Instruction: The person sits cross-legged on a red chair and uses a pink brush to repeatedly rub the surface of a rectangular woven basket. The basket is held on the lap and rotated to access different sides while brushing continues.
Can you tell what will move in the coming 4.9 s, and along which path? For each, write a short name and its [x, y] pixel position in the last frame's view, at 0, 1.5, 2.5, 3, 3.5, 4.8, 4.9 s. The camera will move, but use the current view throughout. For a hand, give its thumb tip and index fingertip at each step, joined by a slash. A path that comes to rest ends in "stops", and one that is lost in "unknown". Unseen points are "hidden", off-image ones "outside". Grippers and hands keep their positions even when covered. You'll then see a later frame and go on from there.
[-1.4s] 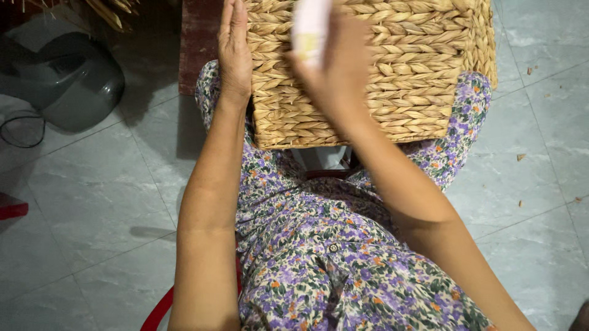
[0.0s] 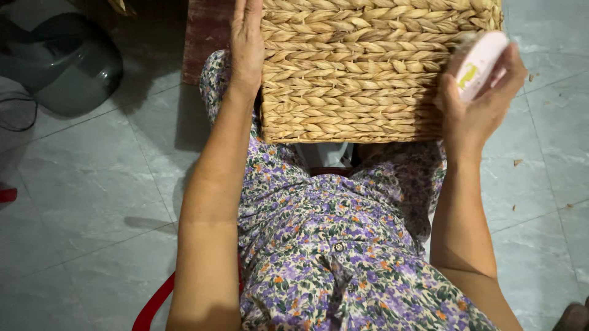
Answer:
pink scrub brush: [477, 68] [370, 82] [489, 35] [491, 35] [410, 81] [266, 121] [287, 109]
large rectangular woven basket: [368, 63] [366, 62] [360, 69] [356, 71] [354, 74] [366, 68] [369, 65]
right hand: [436, 80]/[496, 50] [354, 103]/[393, 62] [452, 48]/[514, 14] [459, 30]/[521, 2] [391, 101]/[439, 70] [273, 142]/[287, 93] [287, 135]/[304, 85]

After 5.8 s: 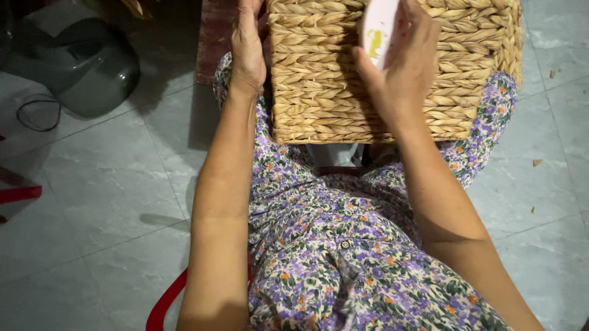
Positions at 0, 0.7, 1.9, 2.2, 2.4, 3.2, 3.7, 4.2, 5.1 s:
pink scrub brush: [378, 30] [487, 28] [301, 118] [363, 98] [471, 93] [471, 108] [405, 62] [408, 35] [469, 21]
large rectangular woven basket: [382, 63] [369, 66] [375, 67] [374, 63] [371, 65] [369, 72] [370, 70] [369, 70] [368, 64]
left hand: [238, 2]/outside [245, 1]/outside [265, 2]/outside [262, 1]/outside stops
right hand: [352, 55]/[396, 6] [457, 37]/outside [303, 137]/[325, 94] [351, 121]/[383, 80] [439, 100]/[495, 77] [435, 114]/[496, 95] [383, 82]/[428, 45] [392, 56]/[447, 17] [434, 30]/outside

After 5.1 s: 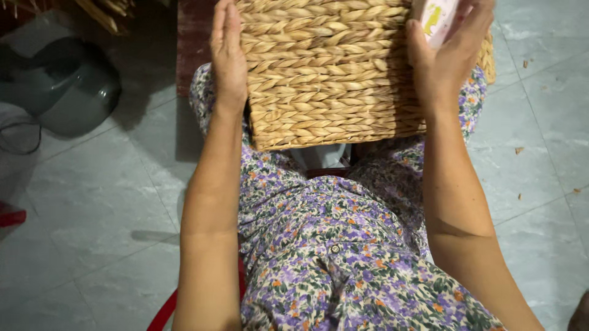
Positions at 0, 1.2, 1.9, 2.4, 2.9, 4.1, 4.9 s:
pink scrub brush: [438, 18] [284, 94] [458, 103] [474, 80] [488, 46] [468, 64] [373, 102]
large rectangular woven basket: [344, 66] [354, 71] [348, 68] [346, 69] [349, 84] [350, 88] [356, 88]
left hand: [230, 13]/outside [227, 17]/[244, 7] [247, 54]/[245, 34] [265, 88]/[238, 48] [262, 51]/[247, 18] [244, 54]/[254, 41] [247, 52]/[257, 39]
right hand: [405, 29]/outside [282, 114]/[308, 72] [453, 107]/[486, 84] [487, 87]/[499, 59] [503, 40]/[512, 15] [431, 82]/[487, 51] [364, 118]/[399, 82]

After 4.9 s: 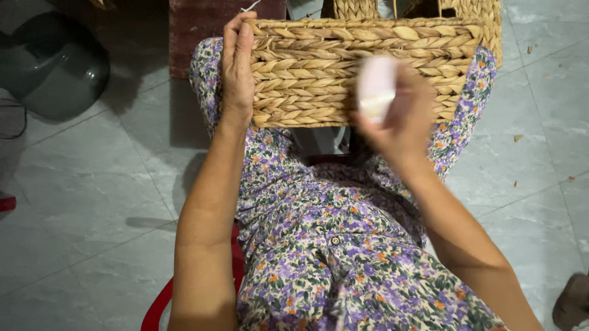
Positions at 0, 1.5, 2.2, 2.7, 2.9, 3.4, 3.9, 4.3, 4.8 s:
pink scrub brush: [376, 89] [301, 66] [314, 47] [425, 49] [433, 66] [323, 99] [375, 93] [437, 65] [291, 87]
left hand: [243, 32]/[254, 18] [233, 30]/[251, 17] [229, 32]/[251, 16] [230, 30]/[253, 14] [229, 32]/[252, 16] stops
right hand: [366, 106]/[405, 69] [301, 94]/[329, 39] [295, 74]/[342, 21] [396, 68]/[453, 30] [397, 80]/[460, 51] [316, 123]/[345, 77] [352, 109]/[401, 77] [407, 83]/[459, 50] [286, 112]/[314, 63]

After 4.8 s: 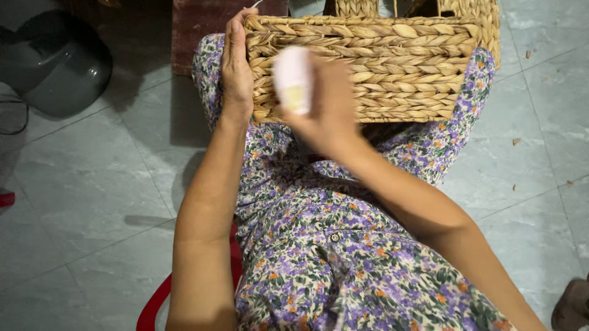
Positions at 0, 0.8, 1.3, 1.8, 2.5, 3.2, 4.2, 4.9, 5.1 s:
pink scrub brush: [294, 81] [412, 91] [439, 94] [454, 103] [456, 83] [470, 61] [502, 62] [470, 94] [460, 63]
large rectangular woven basket: [359, 70] [355, 71] [353, 73] [347, 70] [339, 62] [341, 44] [371, 56] [342, 96] [324, 86]
left hand: [230, 27]/[254, 13] [234, 28]/[254, 14] [232, 26]/[251, 15] [386, 127]/[415, 69] [379, 81]/[412, 72] [355, 60]/[418, 62] [306, 114]/[275, 93] [282, 149]/[257, 149] [276, 145]/[251, 147]
right hand: [288, 106]/[317, 57] [385, 106]/[433, 79] [409, 106]/[463, 79] [462, 106]/[477, 83] [466, 80]/[472, 61] [494, 61]/[482, 38] [518, 87]/[526, 47] [472, 116]/[508, 67] [453, 92]/[493, 42]

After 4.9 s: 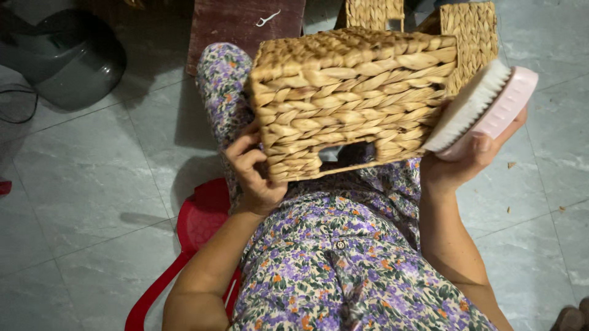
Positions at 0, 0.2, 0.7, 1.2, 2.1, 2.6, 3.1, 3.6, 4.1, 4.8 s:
pink scrub brush: [482, 110] [474, 78] [469, 43] [304, 78] [395, 55] [278, 124] [443, 91] [383, 84] [269, 88] [291, 87]
large rectangular woven basket: [353, 103] [336, 92] [351, 71] [353, 77] [352, 78] [345, 74] [352, 76] stops
left hand: [288, 153]/[263, 150] [283, 149]/[258, 148] [267, 129]/[253, 85] [260, 73]/[262, 49] [254, 58]/[272, 41] [245, 51]/[262, 36] [253, 53]/[268, 36] [251, 58]/[268, 41] [244, 58]/[266, 42] [242, 58]/[263, 43]
right hand: [484, 132]/[521, 87] [466, 106]/[507, 61] [459, 60]/[508, 20] [302, 114]/[337, 53] [375, 80]/[427, 34] [284, 153]/[311, 92] [396, 108]/[466, 71] [364, 111]/[413, 60] [277, 122]/[306, 52] [286, 123]/[325, 59]

